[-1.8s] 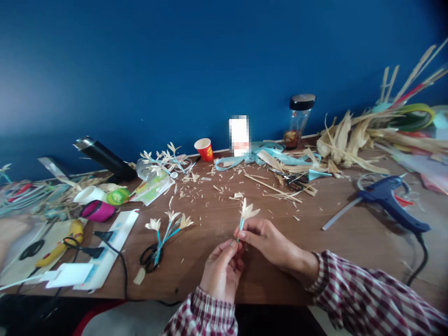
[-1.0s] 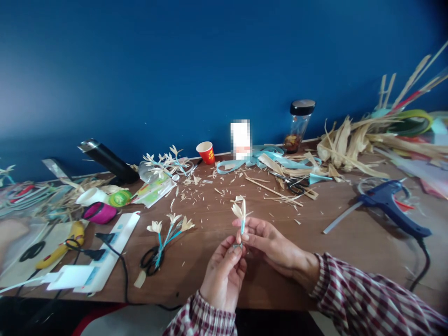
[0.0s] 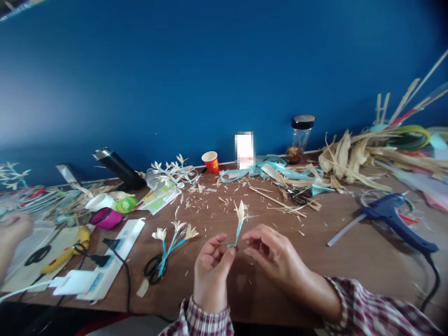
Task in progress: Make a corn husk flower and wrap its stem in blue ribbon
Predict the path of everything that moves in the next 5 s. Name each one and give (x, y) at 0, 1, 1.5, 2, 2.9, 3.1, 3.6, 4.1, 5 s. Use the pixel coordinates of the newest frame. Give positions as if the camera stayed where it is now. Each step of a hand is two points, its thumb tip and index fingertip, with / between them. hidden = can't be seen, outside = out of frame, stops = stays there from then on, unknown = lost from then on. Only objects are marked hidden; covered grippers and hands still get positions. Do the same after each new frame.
corn husk flower with blue ribbon stem: (239, 225) (245, 225) (248, 228) (250, 232) (248, 234) (247, 230) (246, 227) (250, 227) (252, 220)
left hand: (235, 247)/(224, 237) (242, 245)/(232, 234) (246, 249)/(243, 248) (246, 250)/(241, 254) (249, 254)/(243, 252) (247, 251)/(243, 252) (247, 250)/(245, 250) (245, 248)/(245, 251) (244, 237)/(247, 243)
right hand: (247, 248)/(243, 243) (251, 242)/(247, 241) (244, 246)/(249, 253) (247, 250)/(249, 255) (245, 250)/(248, 259) (245, 245)/(252, 253) (245, 249)/(246, 250) (248, 242)/(249, 247) (261, 237)/(254, 236)

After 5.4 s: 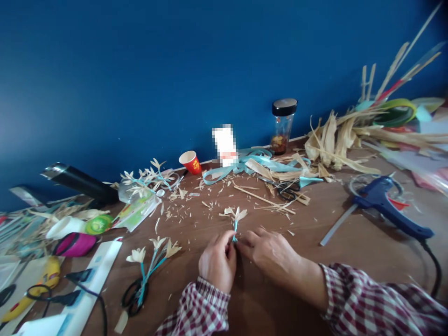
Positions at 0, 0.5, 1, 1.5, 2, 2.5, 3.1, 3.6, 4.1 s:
left hand: (231, 245)/(236, 233) (237, 239)/(237, 249) (233, 241)/(237, 244) (235, 256)/(241, 245) (237, 259)/(242, 244) (236, 260)/(242, 245) (242, 269)/(243, 249) stops
right hand: (249, 252)/(241, 247) (252, 249)/(246, 247) (255, 250)/(243, 245) (255, 248)/(245, 246) (255, 244)/(249, 244) (244, 237)/(244, 238) (244, 237)/(244, 238) (244, 237)/(243, 237) (242, 238)/(237, 242)

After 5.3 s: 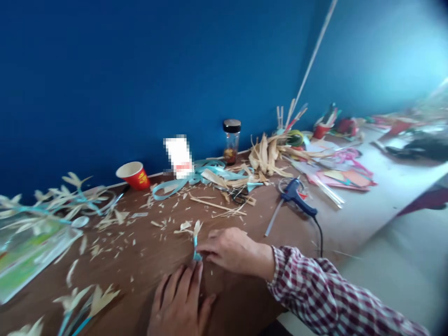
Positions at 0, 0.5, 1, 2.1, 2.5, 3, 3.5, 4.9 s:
blue hot glue gun: (295, 194) (296, 193) (337, 174) (223, 241) stops
right hand: (209, 256)/(199, 253) (300, 202)/(303, 194) (335, 186)/(328, 183) (227, 244)/(232, 255) (227, 245)/(230, 255) (226, 242)/(229, 253) stops

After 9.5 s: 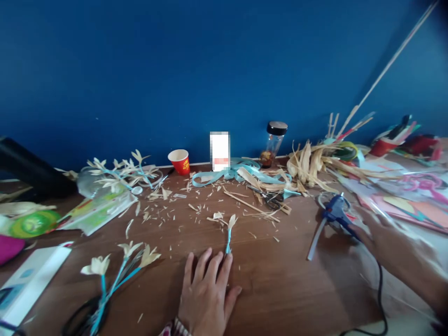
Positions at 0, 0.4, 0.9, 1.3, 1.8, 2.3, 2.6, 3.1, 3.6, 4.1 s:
corn husk flower with blue ribbon stem: (230, 233) (228, 242) (230, 241) (230, 237) (232, 227) (216, 216) (214, 217) (216, 220) stops
left hand: (231, 280)/(234, 254) (236, 280)/(232, 256) (227, 277)/(231, 261) (228, 231)/(229, 233) (231, 230)/(227, 230) (221, 227)/(222, 217) (219, 226)/(220, 222) (220, 227)/(221, 225) (220, 225)/(220, 231) (225, 227)/(218, 232)
right hand: (352, 225)/(347, 209) (231, 234)/(227, 237) (236, 236)/(233, 237) (236, 232)/(236, 233) (235, 231)/(235, 230) (236, 224)/(233, 224) (225, 236)/(224, 238) (226, 239)/(227, 246) (227, 238)/(230, 245) (230, 239)/(230, 243)

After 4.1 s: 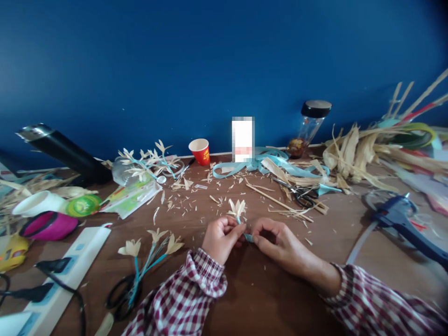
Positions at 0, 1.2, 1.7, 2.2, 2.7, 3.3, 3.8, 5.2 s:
left hand: (250, 225)/(242, 229) (250, 228)/(246, 223) (254, 228)/(246, 228) (250, 224)/(244, 227) (248, 222)/(241, 224) (250, 223)/(243, 225) (256, 233)/(249, 226) (255, 229)/(250, 225)
right hand: (256, 238)/(257, 243) (256, 238)/(256, 244) (257, 238)/(258, 244) (257, 236)/(259, 241) (248, 242)/(253, 234) (251, 235)/(252, 238) (257, 233)/(258, 239) (258, 233)/(259, 240)

